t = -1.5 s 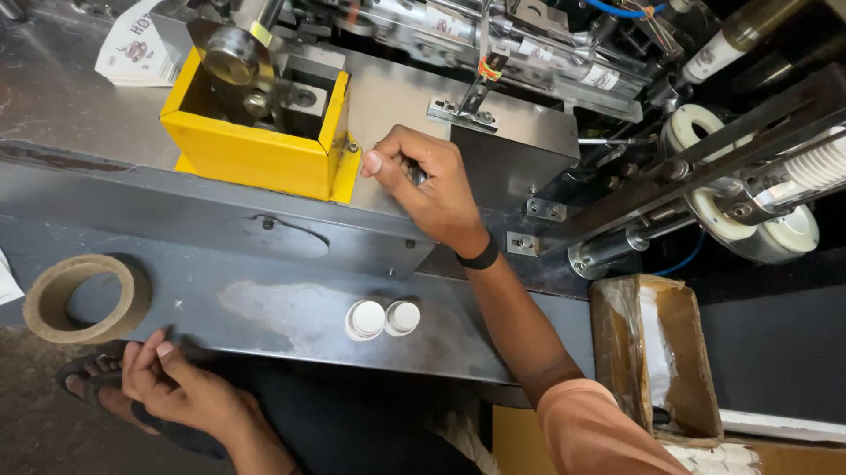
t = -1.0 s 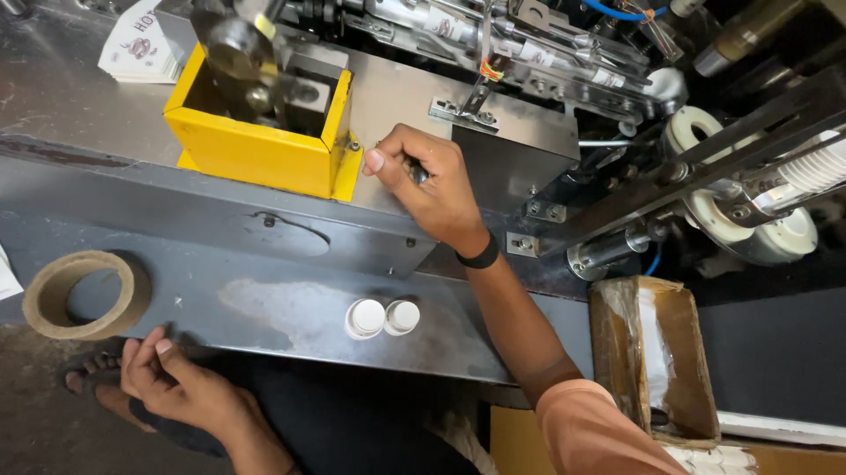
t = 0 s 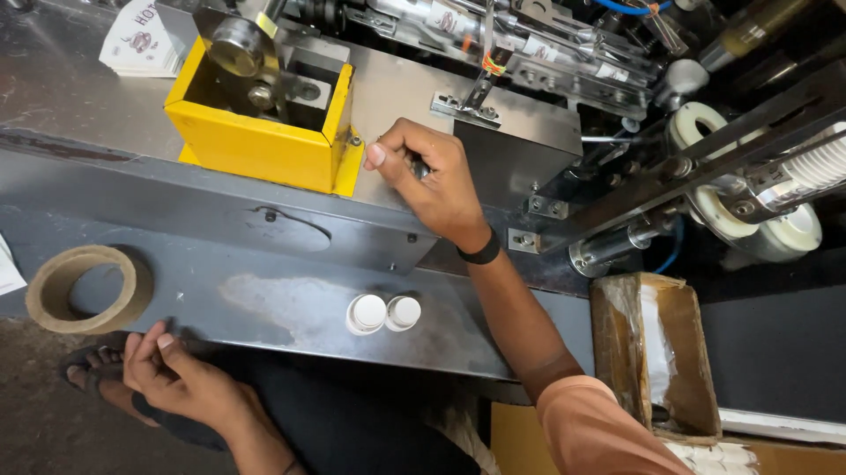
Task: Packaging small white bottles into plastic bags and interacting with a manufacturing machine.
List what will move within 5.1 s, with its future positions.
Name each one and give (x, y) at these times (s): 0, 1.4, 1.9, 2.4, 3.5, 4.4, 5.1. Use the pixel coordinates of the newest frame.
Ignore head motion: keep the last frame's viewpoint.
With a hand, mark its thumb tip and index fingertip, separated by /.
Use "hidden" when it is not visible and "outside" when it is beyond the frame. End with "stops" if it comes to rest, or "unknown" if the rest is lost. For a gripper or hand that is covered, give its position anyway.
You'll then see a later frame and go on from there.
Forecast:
left hand: (164, 341)/(162, 327) (163, 339)/(163, 324) (159, 337)/(160, 324) (159, 336)/(160, 322) (152, 327)/(152, 321) (136, 346)/(137, 340) (137, 344)/(144, 342)
right hand: (373, 153)/(376, 162) (371, 149)/(374, 163) (370, 145)/(373, 160) (369, 146)/(372, 161) (425, 180)/(441, 151) unknown

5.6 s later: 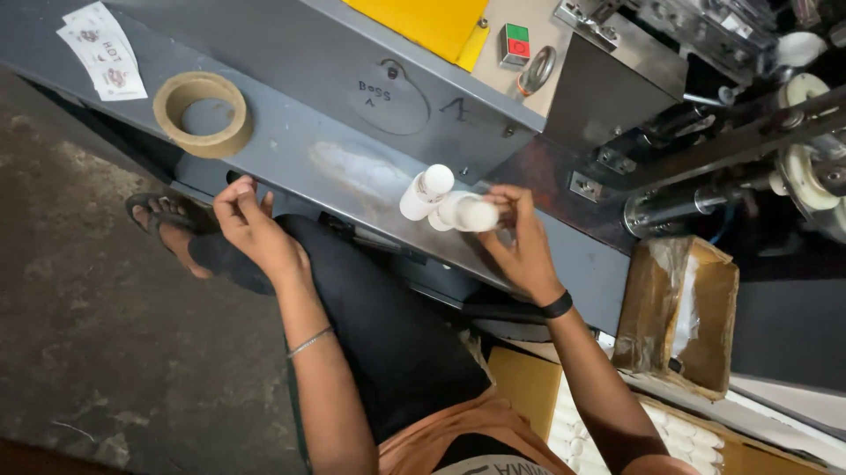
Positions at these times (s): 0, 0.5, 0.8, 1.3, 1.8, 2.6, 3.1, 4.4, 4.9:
stack of white paper cups: (426, 193) (427, 178) (447, 177) (439, 190) stops
stack of white paper cups: (446, 214) (458, 221) (465, 207) (473, 205) (470, 203) (470, 203) (470, 203) (470, 203) (473, 233)
clear plastic bag: hidden hidden hidden hidden hidden (700, 295) (545, 279) (499, 194) (477, 229)
left hand: (242, 187)/(248, 188) (424, 193)/(394, 173) (436, 202)/(411, 164) (435, 218)/(416, 187) (419, 218)/(400, 173) (417, 191)/(409, 190) (542, 289)/(537, 283) (467, 245)/(481, 225) (439, 280)/(448, 255)
right hand: (478, 228)/(496, 192) (444, 245)/(455, 202) (448, 238)/(462, 203) (456, 228)/(473, 199) (464, 237)/(492, 193) (732, 285)/(738, 290) (574, 256)/(581, 263) (514, 204)/(527, 196) (473, 282)/(472, 266)

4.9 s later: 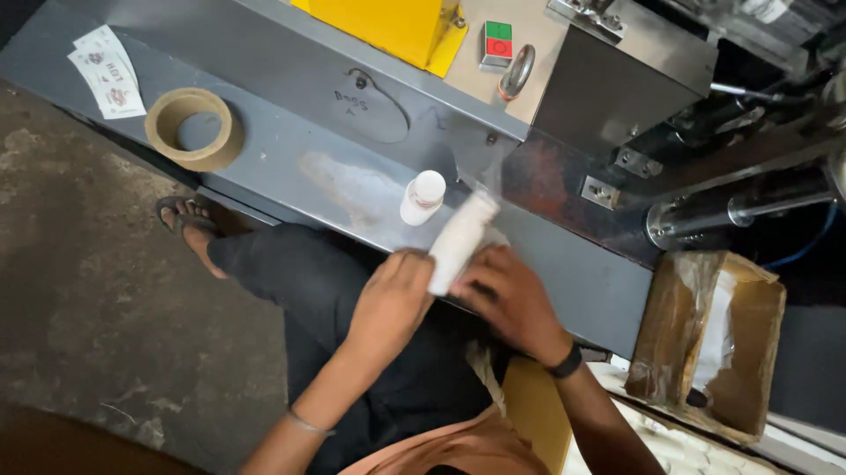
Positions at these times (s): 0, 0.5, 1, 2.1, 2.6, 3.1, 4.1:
stack of white paper cups: (460, 241) (460, 267) (468, 301) (394, 315) hidden hidden hidden
clear plastic bag: (465, 237) (463, 268) (463, 301) (392, 312) hidden hidden hidden
stack of white paper cups: hidden hidden hidden outside outside (845, 189) (415, 235)
left hand: (424, 289)/(432, 264) (426, 313)/(415, 289) (410, 307)/(399, 303) (358, 286)/(370, 283) (510, 424)/(514, 407) (474, 343)/(485, 344) (475, 355)/(484, 353)
right hand: (459, 293)/(458, 276) (398, 358)/(399, 349) (366, 384)/(365, 374) (725, 243)/(769, 229) outside unknown

